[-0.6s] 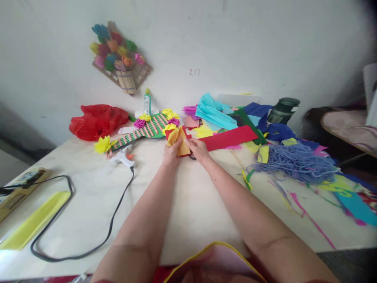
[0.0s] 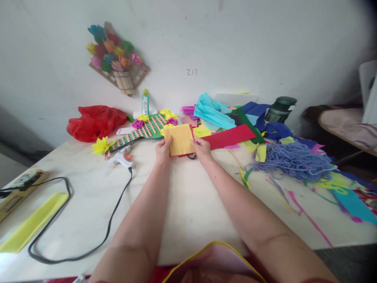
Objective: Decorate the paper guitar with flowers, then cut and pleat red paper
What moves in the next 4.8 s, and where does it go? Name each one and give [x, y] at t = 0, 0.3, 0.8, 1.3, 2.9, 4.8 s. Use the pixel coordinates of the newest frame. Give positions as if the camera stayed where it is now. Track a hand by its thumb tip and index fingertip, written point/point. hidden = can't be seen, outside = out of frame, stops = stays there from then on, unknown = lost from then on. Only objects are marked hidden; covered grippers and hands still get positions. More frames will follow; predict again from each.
yellow paper square: [181, 140] [182, 141] [183, 140] [182, 140] [188, 138] [198, 132]
red paper square: [191, 137] [192, 139] [193, 139] [193, 139] [185, 154] [177, 137]
left hand: [172, 137]/[173, 138] [172, 138]/[173, 141] [180, 144]/[178, 138] [179, 144]/[179, 138] [184, 146]/[184, 145] [175, 142]/[175, 139]
right hand: [191, 141]/[192, 145] [193, 140]/[193, 143] [194, 140]/[194, 142] [193, 141]/[192, 139] [197, 138]/[197, 140] [195, 121]/[196, 120]

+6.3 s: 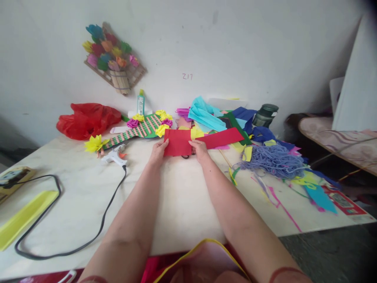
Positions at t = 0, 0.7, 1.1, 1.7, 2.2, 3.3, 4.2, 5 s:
left hand: [170, 140]/[172, 142] [169, 137]/[169, 146] [172, 139]/[171, 145] [176, 144]/[175, 137] [177, 142]/[177, 140] [174, 139]/[172, 140] [175, 139]/[174, 139] [167, 138]/[166, 140]
right hand: [188, 141]/[190, 143] [188, 142]/[189, 143] [187, 141]/[189, 143] [186, 142]/[188, 145] [183, 144]/[184, 146] [178, 147]/[180, 149] [185, 136]/[185, 140] [186, 139]/[186, 140]

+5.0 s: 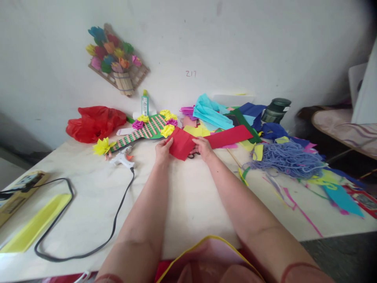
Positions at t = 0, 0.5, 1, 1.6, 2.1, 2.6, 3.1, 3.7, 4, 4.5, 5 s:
red paper square: [181, 144] [183, 147] [183, 145] [185, 144] [187, 147] [185, 146] [188, 152] [190, 155] [191, 153] [189, 153] [187, 147]
left hand: [173, 139]/[172, 140] [170, 136]/[176, 138] [176, 140]/[177, 139] [179, 141]/[180, 142] [181, 143]/[180, 147] [180, 143]/[180, 142] [175, 139]/[179, 143] [182, 148]/[183, 144] [180, 149]/[182, 145] [183, 148]/[185, 145] [180, 143]/[179, 145]

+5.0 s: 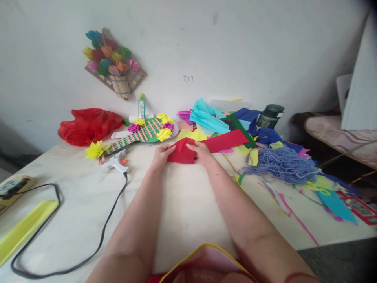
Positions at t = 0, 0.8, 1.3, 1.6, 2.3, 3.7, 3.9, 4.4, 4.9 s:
red paper square: [183, 152] [183, 154] [182, 154] [182, 156] [181, 152] [182, 160] [182, 159] [178, 153] [178, 156]
right hand: [186, 145]/[187, 143] [183, 151]/[184, 146] [184, 150]/[184, 147] [183, 150]/[183, 148] [179, 148]/[179, 140] [182, 146]/[178, 145] [183, 145]/[180, 144] [180, 145]/[180, 147] [180, 147]/[179, 147]

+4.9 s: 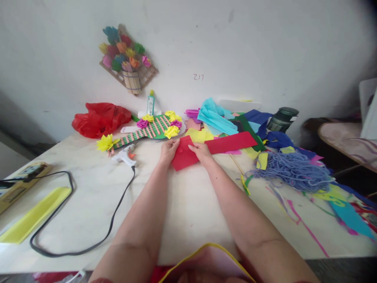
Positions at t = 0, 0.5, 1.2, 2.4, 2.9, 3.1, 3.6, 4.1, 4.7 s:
left hand: [181, 140]/[179, 145] [180, 142]/[179, 147] [179, 143]/[179, 147] [187, 145]/[184, 152] [188, 145]/[184, 151] [185, 143]/[183, 148] [182, 140]/[181, 146] [178, 139]/[178, 145] [178, 139]/[177, 145]

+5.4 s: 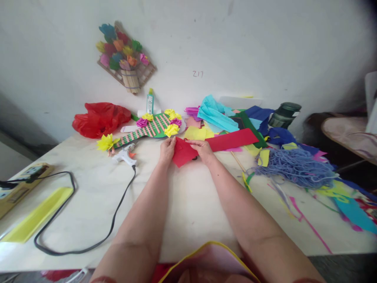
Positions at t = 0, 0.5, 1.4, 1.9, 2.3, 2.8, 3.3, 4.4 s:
left hand: [177, 138]/[176, 145] [178, 138]/[178, 144] [179, 140]/[178, 146] [182, 141]/[180, 146] [184, 142]/[180, 146] [183, 141]/[180, 144] stops
right hand: [190, 145]/[186, 141] [191, 146]/[187, 144] [190, 148]/[183, 145] [190, 148]/[182, 148] [189, 145]/[185, 148] [191, 140]/[188, 144] stops

